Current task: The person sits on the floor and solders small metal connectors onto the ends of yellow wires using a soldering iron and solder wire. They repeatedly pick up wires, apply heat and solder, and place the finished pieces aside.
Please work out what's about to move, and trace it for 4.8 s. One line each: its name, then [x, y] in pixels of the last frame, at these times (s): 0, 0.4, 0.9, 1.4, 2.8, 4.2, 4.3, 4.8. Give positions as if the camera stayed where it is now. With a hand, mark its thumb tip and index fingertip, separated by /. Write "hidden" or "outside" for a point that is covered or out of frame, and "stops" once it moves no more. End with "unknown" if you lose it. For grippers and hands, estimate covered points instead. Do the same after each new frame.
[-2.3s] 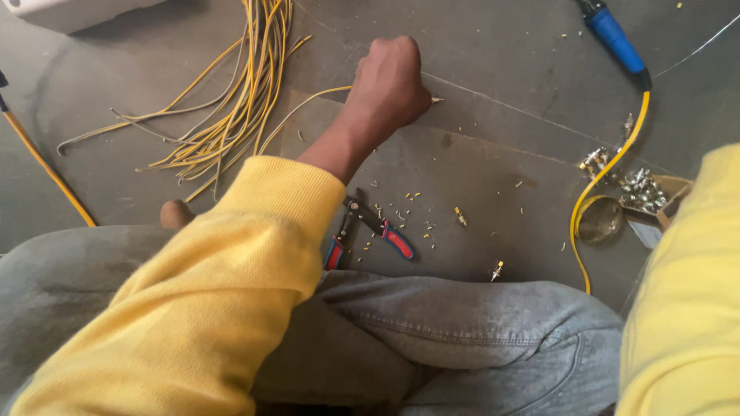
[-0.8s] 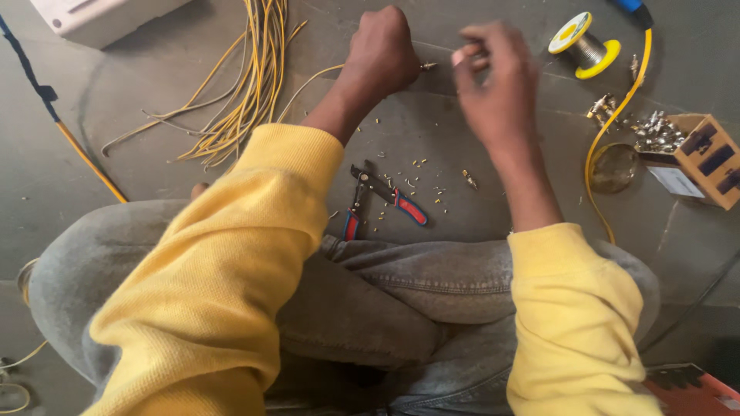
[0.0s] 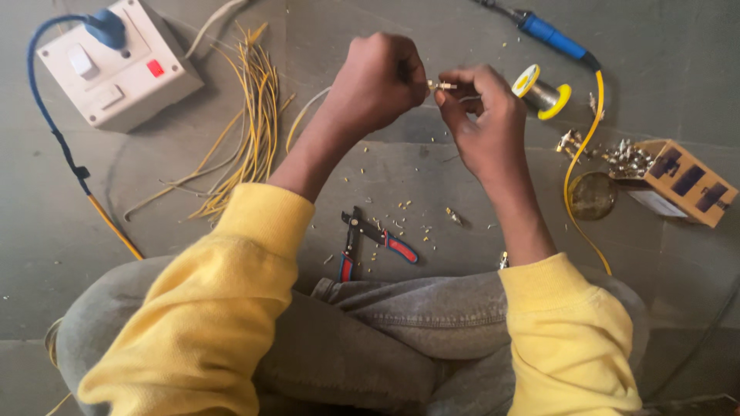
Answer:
yellow wire piece: [314, 98] [439, 80] hidden hidden hidden hidden hidden hidden
yellow wire piece: hidden hidden hidden hidden [388, 53] [445, 107] [447, 108] [484, 99]
small metal connector: [444, 86] [464, 82] hidden hidden hidden hidden hidden hidden
left hand: [417, 82]/[413, 77] [437, 87]/[427, 74] outside unknown
right hand: [439, 92]/[449, 76] [459, 90]/[465, 78] [531, 77]/[537, 44] [525, 75]/[526, 53] [498, 96]/[492, 77] [489, 116]/[474, 102] [490, 116]/[475, 103] [537, 105]/[527, 85]

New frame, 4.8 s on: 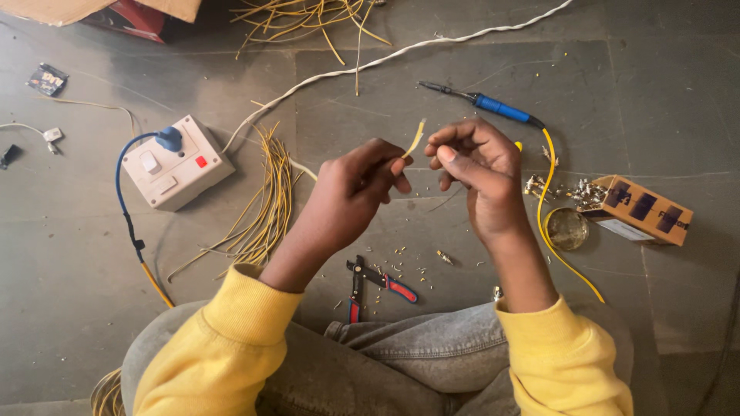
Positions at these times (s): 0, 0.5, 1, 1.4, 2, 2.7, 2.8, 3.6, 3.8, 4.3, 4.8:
yellow wire piece: [407, 154] [410, 155] [409, 159] [408, 158] [404, 156] [399, 151] [399, 149] [405, 157] [403, 151] [395, 150] [364, 184]
left hand: [402, 162]/[405, 159] [404, 167]/[402, 167] [403, 171]/[402, 169] [402, 171]/[402, 167] [398, 168]/[399, 166] [396, 160]/[400, 162] [397, 160]/[401, 161] [396, 167]/[396, 160] [392, 162]/[395, 156] [390, 158]/[393, 149] [385, 137]/[389, 119]
right hand: [447, 154]/[439, 141] [435, 157]/[437, 143] [429, 157]/[438, 148] [428, 156]/[438, 149] [428, 158]/[436, 143] [419, 153]/[425, 149] [419, 154]/[426, 151] [436, 152]/[444, 139] [438, 147]/[445, 137] [489, 142]/[501, 127] [633, 170]/[636, 163]

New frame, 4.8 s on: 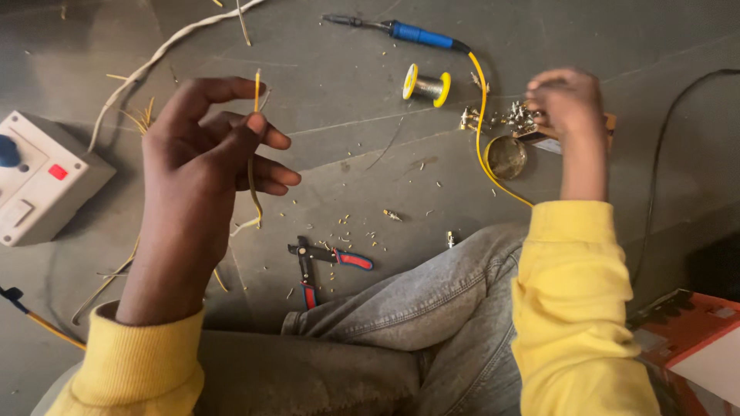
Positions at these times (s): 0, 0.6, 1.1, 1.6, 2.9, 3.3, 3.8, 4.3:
yellow wire piece: [251, 179] [283, 182] [291, 184] [309, 121] [283, 205] stops
blue soldering iron: [408, 32] [408, 32] [408, 32] [408, 32] [408, 32] [408, 32] [408, 32] [422, 17]
yellow solder spool: [427, 87] [427, 87] [427, 87] [427, 87] [427, 87] [427, 87] [456, 61] [424, 54]
small metal connector: hidden hidden hidden [456, 119] [300, 136] [311, 136] stops
left hand: [258, 117]/[257, 92] [290, 126]/[282, 125] [303, 130]/[301, 124] [306, 125]/[299, 123] [292, 139]/[284, 140] stops
right hand: [533, 89]/[534, 80] [469, 114]/[475, 109] [463, 109]/[477, 106] [450, 111]/[458, 97] [305, 131]/[305, 126] [359, 64]/[361, 71] [461, 23]/[482, 17] outside

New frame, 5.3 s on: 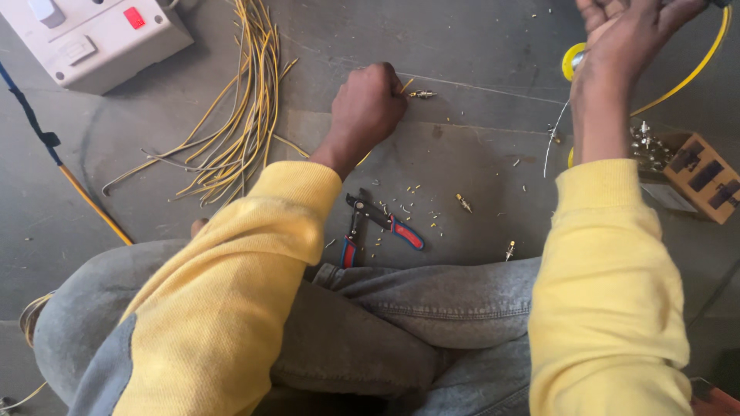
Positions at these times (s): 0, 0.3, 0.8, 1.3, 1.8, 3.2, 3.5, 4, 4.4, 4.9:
blue soldering iron: [705, 2] outside outside [569, 38] [508, 76] [472, 72] [457, 75] [462, 78] [456, 82] [450, 87]
right hand: outside outside outside [694, 35]/[629, 32] [608, 16]/[611, 27] [527, 18]/[540, 30] [513, 18]/[520, 33] [491, 31]/[492, 55] [492, 34]/[495, 55] [487, 37]/[496, 53]

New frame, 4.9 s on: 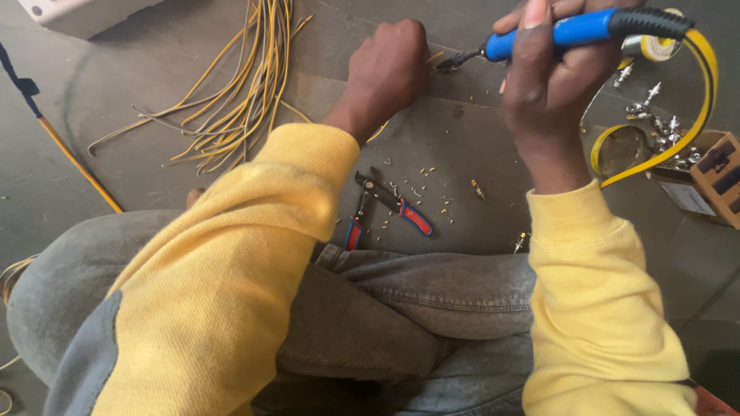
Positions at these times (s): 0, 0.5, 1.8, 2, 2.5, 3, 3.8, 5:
yellow wire piece: [378, 132] [379, 132] [372, 135] [372, 136] [370, 136] [373, 134] [375, 130] [315, 119]
blue soldering iron: [543, 35] [570, 28] [716, 144] [705, 139] [701, 138] [699, 140] [492, 70] [491, 62]
left hand: [419, 54]/[411, 49] [418, 54]/[411, 49] [425, 72]/[416, 62] [425, 72]/[415, 64] [424, 73]/[414, 63] [421, 71]/[415, 60] [425, 60]/[424, 60] [431, 61]/[430, 59]
right hand: [537, 3]/[543, 24] outside/[570, 16] outside outside outside outside [463, 80]/[462, 62] [459, 71]/[468, 60]

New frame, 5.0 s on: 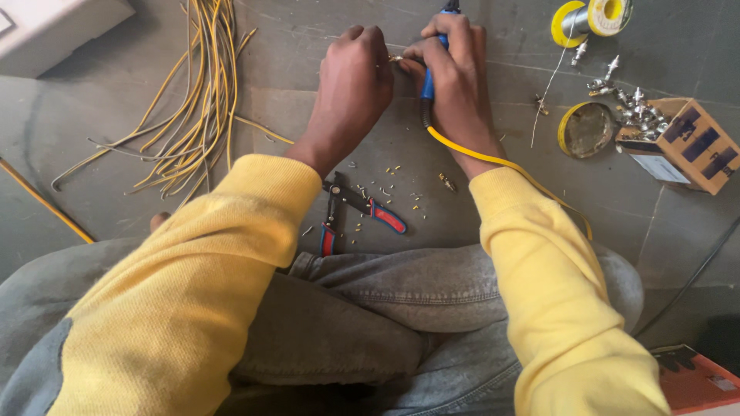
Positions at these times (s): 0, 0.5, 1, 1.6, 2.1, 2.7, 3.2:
blue soldering iron: [437, 52] [524, 44] [511, 45] [490, 58] [486, 58] [459, 72] [468, 68]
right hand: [407, 65]/[413, 53] [488, 14]/[485, 20] [520, 22]/[526, 24] [478, 40]/[485, 38] [475, 43]/[481, 40] [436, 64]/[445, 63] [449, 66]/[459, 61]

